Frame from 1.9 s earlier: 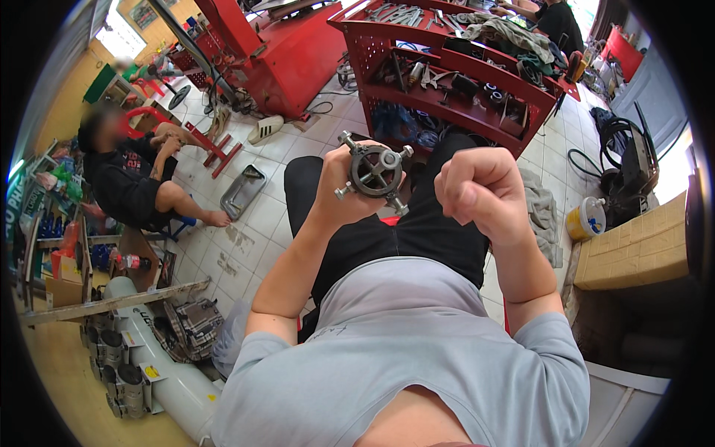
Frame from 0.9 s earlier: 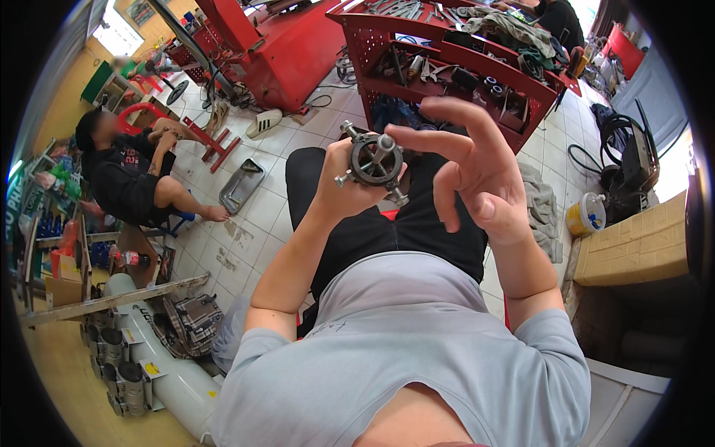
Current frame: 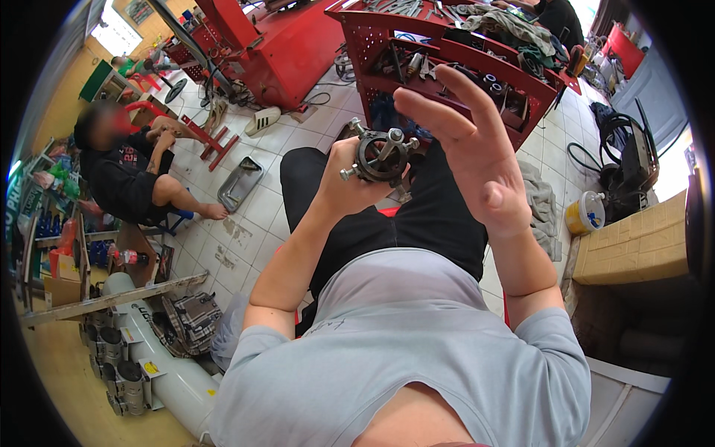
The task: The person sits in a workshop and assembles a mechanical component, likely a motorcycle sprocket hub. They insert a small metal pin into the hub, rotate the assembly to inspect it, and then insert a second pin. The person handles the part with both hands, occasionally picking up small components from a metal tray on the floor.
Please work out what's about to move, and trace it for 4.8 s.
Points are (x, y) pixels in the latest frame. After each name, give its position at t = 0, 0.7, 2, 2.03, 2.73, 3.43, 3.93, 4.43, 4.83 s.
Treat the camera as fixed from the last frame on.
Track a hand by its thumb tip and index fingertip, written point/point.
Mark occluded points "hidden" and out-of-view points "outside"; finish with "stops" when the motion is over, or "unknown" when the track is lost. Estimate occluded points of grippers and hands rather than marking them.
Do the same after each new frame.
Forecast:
round metal hub assembly with protruding bolts: (381, 156) (382, 159) (369, 151) (372, 153) (394, 170) (411, 185) (418, 185) (394, 166) (391, 159)
left hand: (403, 176)/(398, 158) (402, 176)/(395, 163) (398, 165)/(387, 154) (398, 166)/(389, 154) (403, 192)/(400, 167) (416, 202)/(414, 175) (418, 200)/(408, 186) (404, 184)/(396, 163) (400, 179)/(394, 158)
right hand: (489, 194)/(438, 69) (485, 205)/(423, 79) (487, 166)/(448, 110) (479, 162)/(446, 107) (408, 172)/(407, 138) (397, 175)/(435, 111) (408, 153)/(442, 134) (419, 187)/(417, 153) (421, 185)/(421, 159)

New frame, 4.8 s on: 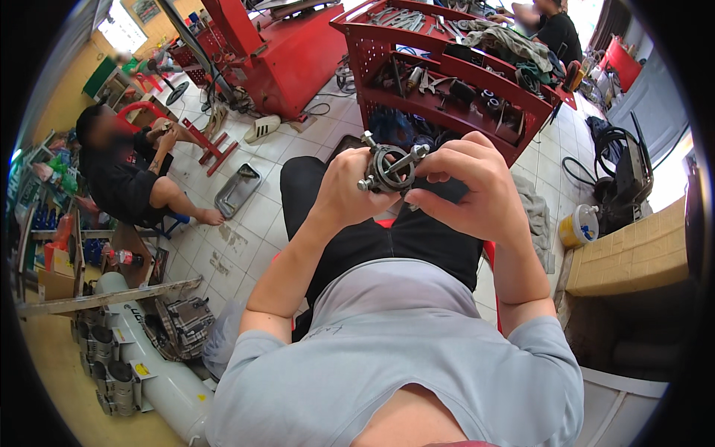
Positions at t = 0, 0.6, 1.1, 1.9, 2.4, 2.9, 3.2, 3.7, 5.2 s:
right hand: (420, 195)/(421, 170) (425, 190)/(429, 158) (422, 195)/(422, 168) (424, 192)/(431, 163) (427, 191)/(428, 156) (428, 200)/(423, 163) (426, 184)/(433, 159) (423, 184)/(433, 164) (416, 191)/(427, 170)

